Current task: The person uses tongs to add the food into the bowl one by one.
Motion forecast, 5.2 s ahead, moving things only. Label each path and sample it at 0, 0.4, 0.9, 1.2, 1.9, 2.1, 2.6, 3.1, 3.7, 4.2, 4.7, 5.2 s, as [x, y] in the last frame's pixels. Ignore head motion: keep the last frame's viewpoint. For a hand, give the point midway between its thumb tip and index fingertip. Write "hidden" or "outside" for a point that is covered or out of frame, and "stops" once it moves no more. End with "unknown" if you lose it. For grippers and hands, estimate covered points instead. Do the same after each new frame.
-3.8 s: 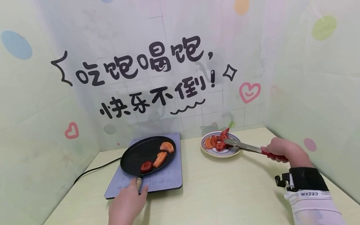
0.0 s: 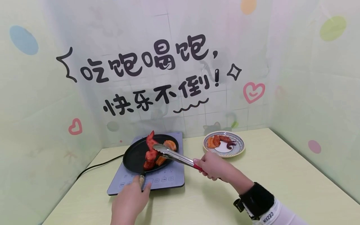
metal tongs with red handles: [185, 161] [184, 162] [181, 162] [181, 162] [185, 157] [189, 151] [196, 140] [215, 124] [244, 117] [249, 121] [257, 130] [257, 140]
right hand: [191, 168] [190, 169] [182, 169] [182, 169] [185, 164] [190, 160] [201, 148] [218, 133] [245, 126] [251, 132] [260, 140] [262, 149]

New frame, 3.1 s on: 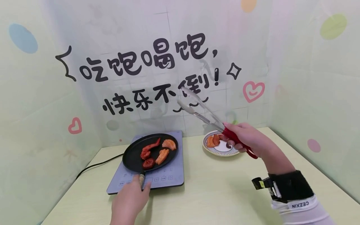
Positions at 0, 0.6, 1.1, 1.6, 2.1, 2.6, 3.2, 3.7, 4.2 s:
metal tongs with red handles: [215, 123] [243, 116] [248, 121] [257, 129] [256, 139] [254, 144] stops
right hand: [218, 132] [244, 125] [250, 132] [259, 139] [261, 148] [260, 152] stops

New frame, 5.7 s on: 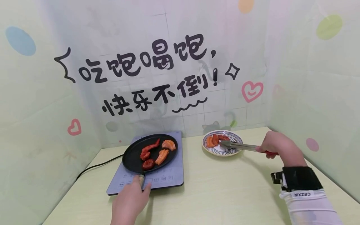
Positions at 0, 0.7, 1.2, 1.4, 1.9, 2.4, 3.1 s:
metal tongs with red handles: [251, 148] [238, 135] [198, 132] [188, 147] [179, 153] [181, 152] [217, 123]
dark purple octopus tentacle: [229, 147] [217, 125] [182, 120] [166, 137] [158, 142] [155, 153] [155, 153]
right hand: [255, 153] [241, 143] [203, 142] [192, 155] [187, 163] [188, 160] [224, 134]

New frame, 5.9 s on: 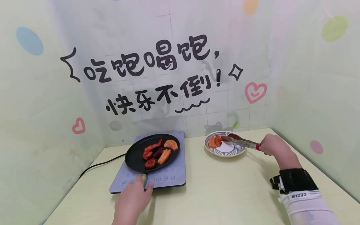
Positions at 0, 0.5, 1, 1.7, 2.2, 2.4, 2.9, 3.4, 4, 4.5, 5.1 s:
metal tongs with red handles: [249, 144] [250, 140] [251, 137] [242, 123] [231, 122] [225, 122] [209, 129] [193, 141] [179, 154] [169, 154] [175, 154]
reddish-brown oval meat piece: [227, 138] [227, 134] [228, 131] [218, 111] [205, 110] [200, 110] [182, 117] [165, 131] [149, 146] [147, 153] [146, 154]

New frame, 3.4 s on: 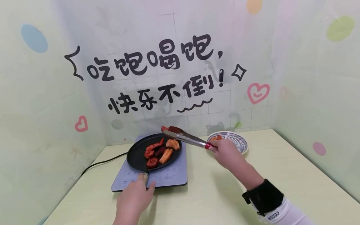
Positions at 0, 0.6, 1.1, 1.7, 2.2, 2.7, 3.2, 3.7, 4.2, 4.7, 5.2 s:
metal tongs with red handles: [195, 141] [181, 154] [171, 153] [177, 154] [173, 159] [179, 150] [198, 136] [218, 130] [233, 136] [236, 142] [236, 144]
reddish-brown oval meat piece: [167, 131] [151, 145] [149, 152] [148, 153] [140, 163] stops
right hand: [203, 147] [189, 160] [180, 162] [185, 162] [182, 167] [186, 159] [203, 144] [224, 139] [242, 146] [244, 150] [245, 151]

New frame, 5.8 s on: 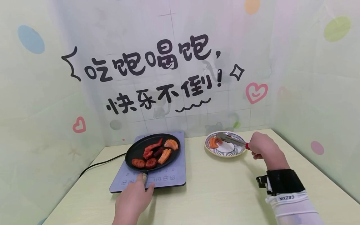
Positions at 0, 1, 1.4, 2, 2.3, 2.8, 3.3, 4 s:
metal tongs with red handles: [237, 142] [242, 144] [241, 144] [240, 144] [241, 142] [239, 141] [238, 139] [206, 138]
small red-orange meat piece: [219, 141] [221, 139] [222, 139] [223, 139] [226, 139] [224, 139] [218, 136] [180, 132]

